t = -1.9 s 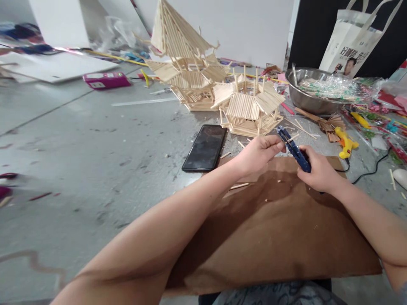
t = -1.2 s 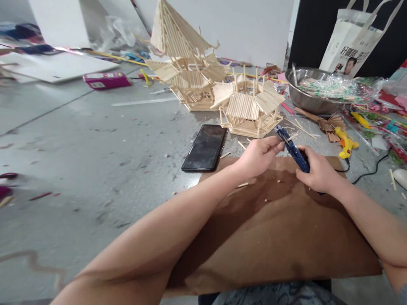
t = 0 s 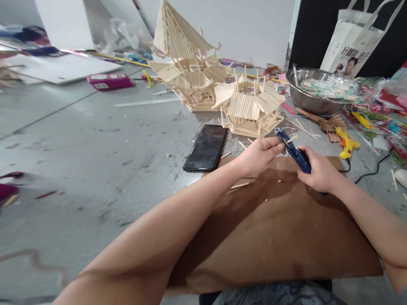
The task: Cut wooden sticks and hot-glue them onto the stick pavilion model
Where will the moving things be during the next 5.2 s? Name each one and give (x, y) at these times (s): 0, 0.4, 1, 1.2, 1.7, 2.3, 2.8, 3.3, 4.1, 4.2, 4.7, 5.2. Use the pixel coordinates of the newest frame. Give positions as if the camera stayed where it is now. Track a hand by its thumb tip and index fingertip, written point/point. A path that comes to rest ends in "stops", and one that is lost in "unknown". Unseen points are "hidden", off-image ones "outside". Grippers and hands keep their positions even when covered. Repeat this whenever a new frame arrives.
blue cutting pliers: (297, 155) (296, 156) (296, 155) (296, 155) (300, 153) (301, 154) (305, 149) (304, 150) (299, 152) (299, 152) (298, 153) (302, 151)
long wooden stick: (279, 147) (278, 147) (280, 146) (279, 147) (272, 143) (261, 135) (272, 142) (274, 140) (255, 154) (255, 154) (254, 153) (270, 140)
left hand: (286, 145)/(283, 156) (286, 147)/(282, 158) (286, 145)/(283, 154) (288, 146)/(283, 157) (279, 141)/(276, 151) (264, 135)/(262, 142) (275, 143)/(274, 150) (278, 138)/(278, 144) (261, 125)/(264, 126) (262, 125)/(265, 126) (260, 124)/(264, 125) (278, 136)/(281, 140)
right hand: (299, 172)/(295, 152) (299, 171)/(295, 155) (298, 172)/(295, 151) (299, 171)/(295, 153) (300, 166)/(300, 154) (302, 163)/(306, 153) (303, 160)/(304, 143) (300, 163)/(300, 140) (299, 166)/(297, 145) (299, 166)/(297, 145) (299, 167)/(296, 145) (301, 164)/(298, 142)

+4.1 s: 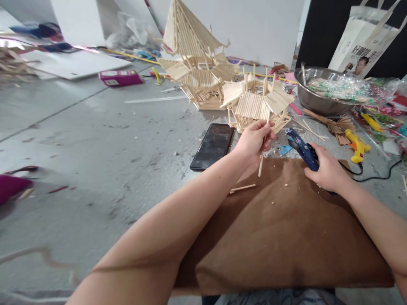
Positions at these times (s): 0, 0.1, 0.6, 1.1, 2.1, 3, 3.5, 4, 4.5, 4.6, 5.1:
long wooden stick: (263, 154) (263, 154) (262, 153) (279, 141) (287, 146) stops
left hand: (270, 126)/(273, 127) (270, 125)/(273, 126) (269, 125)/(273, 126) (287, 137)/(290, 141) (292, 147)/(288, 158) (291, 147)/(290, 155) (293, 149)/(292, 158) (290, 147)/(288, 155) (292, 149)/(289, 157) (290, 148)/(287, 155) (296, 147)/(291, 159)
right hand: (307, 168)/(305, 146) (306, 169)/(305, 146) (307, 169)/(304, 147) (309, 167)/(307, 144) (308, 170)/(303, 151) (307, 172)/(303, 156) (307, 174)/(304, 159) (306, 174)/(303, 159) (307, 174)/(305, 164) (306, 173)/(305, 164) (307, 174)/(304, 161)

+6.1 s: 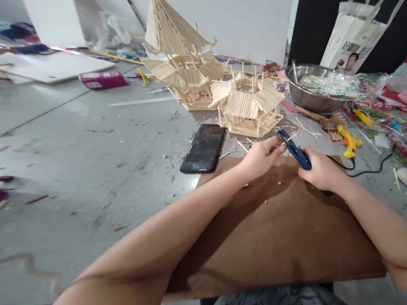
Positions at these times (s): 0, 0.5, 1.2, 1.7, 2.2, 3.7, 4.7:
blue cutting pliers: (297, 152) (301, 152) (302, 163) stops
long wooden stick: (279, 146) (271, 140) (283, 156) (284, 156) (279, 153) (262, 151) (262, 151)
short wooden stick piece: hidden hidden hidden hidden (295, 155) (261, 123) (260, 123)
left hand: (286, 147)/(282, 153) (278, 135)/(277, 147) (288, 160)/(282, 165) (288, 161)/(282, 167) (282, 154)/(283, 154) (263, 119)/(258, 125) (263, 119)/(259, 124)
right hand: (300, 170)/(297, 156) (302, 168)/(297, 140) (292, 159)/(294, 159) (295, 157)/(296, 164) (295, 156)/(292, 156) (341, 140)/(351, 145) (345, 142)/(355, 146)

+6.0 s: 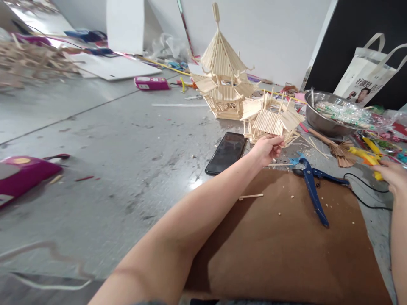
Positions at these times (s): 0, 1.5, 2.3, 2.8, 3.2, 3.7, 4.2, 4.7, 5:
short wooden stick piece: (283, 139) (284, 138) (291, 165) (309, 172) (317, 185) (314, 180) (314, 178) (314, 172) (315, 171)
yellow hot glue gun: (370, 159) hidden (358, 150) (352, 154) (322, 154) (311, 148) stops
left hand: (285, 137)/(280, 141) (285, 139)/(283, 146) (290, 167)/(288, 172) (307, 174)/(305, 178) (316, 187)/(310, 193) (312, 181)/(309, 188) (312, 181)/(309, 187) (316, 177)/(308, 181) (316, 177)/(309, 181)

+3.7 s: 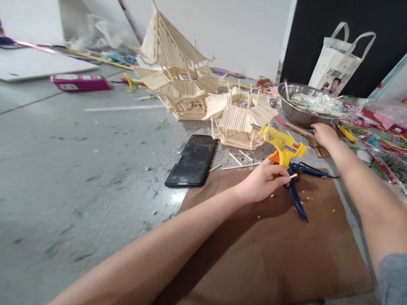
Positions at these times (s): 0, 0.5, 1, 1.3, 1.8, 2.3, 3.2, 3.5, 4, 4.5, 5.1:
short wooden stick piece: (291, 177) (292, 175) (290, 168) (291, 168) (293, 173) (298, 182) (300, 184) (302, 186) (306, 197) (281, 157) (275, 152)
yellow hot glue gun: (283, 144) (283, 144) (279, 144) (279, 144) (281, 144) (285, 149) (287, 149) (290, 152) (297, 160) (318, 156) (316, 161)
long translucent glue stick: hidden hidden (363, 149) (361, 150) (360, 159) (359, 166) (359, 171) (362, 169) (344, 187) (375, 183) (369, 178)
left hand: (290, 178)/(287, 185) (290, 178)/(288, 184) (291, 174)/(285, 178) (292, 174)/(286, 179) (294, 178)/(289, 183) (298, 187)/(292, 192) (299, 188)/(293, 194) (301, 191)/(295, 196) (304, 199)/(298, 204) (284, 162)/(283, 167) (276, 156)/(275, 160)
right hand: (315, 132)/(312, 129) (333, 136)/(331, 135) (331, 145)/(334, 144) (332, 146)/(334, 146) (328, 151)/(328, 154) (331, 153)/(319, 161) (329, 159)/(325, 166) (333, 155)/(323, 171) (302, 176)/(294, 170) (317, 163)/(311, 161) (322, 161)/(309, 164)

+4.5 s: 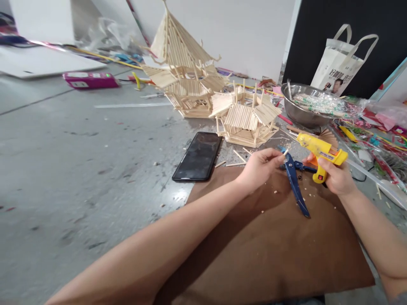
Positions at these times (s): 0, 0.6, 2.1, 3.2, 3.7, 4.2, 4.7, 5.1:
short wooden stick piece: (284, 153) (279, 149) (264, 137) (257, 133) stops
yellow hot glue gun: (321, 152) (318, 158) (308, 137) (281, 120) (281, 119) (286, 124) stops
long translucent glue stick: (375, 178) (370, 173) (363, 143) (338, 115) (337, 115) (343, 119) stops
left hand: (287, 159)/(285, 164) (279, 153)/(278, 157) (263, 139)/(263, 145) (259, 137)/(260, 141) stops
right hand: (320, 159)/(313, 158) (324, 158)/(311, 161) (306, 135)/(305, 148) (270, 122)/(281, 131) (267, 120)/(280, 129) (277, 128)/(287, 138) (275, 127)/(284, 135) (277, 123)/(284, 133)

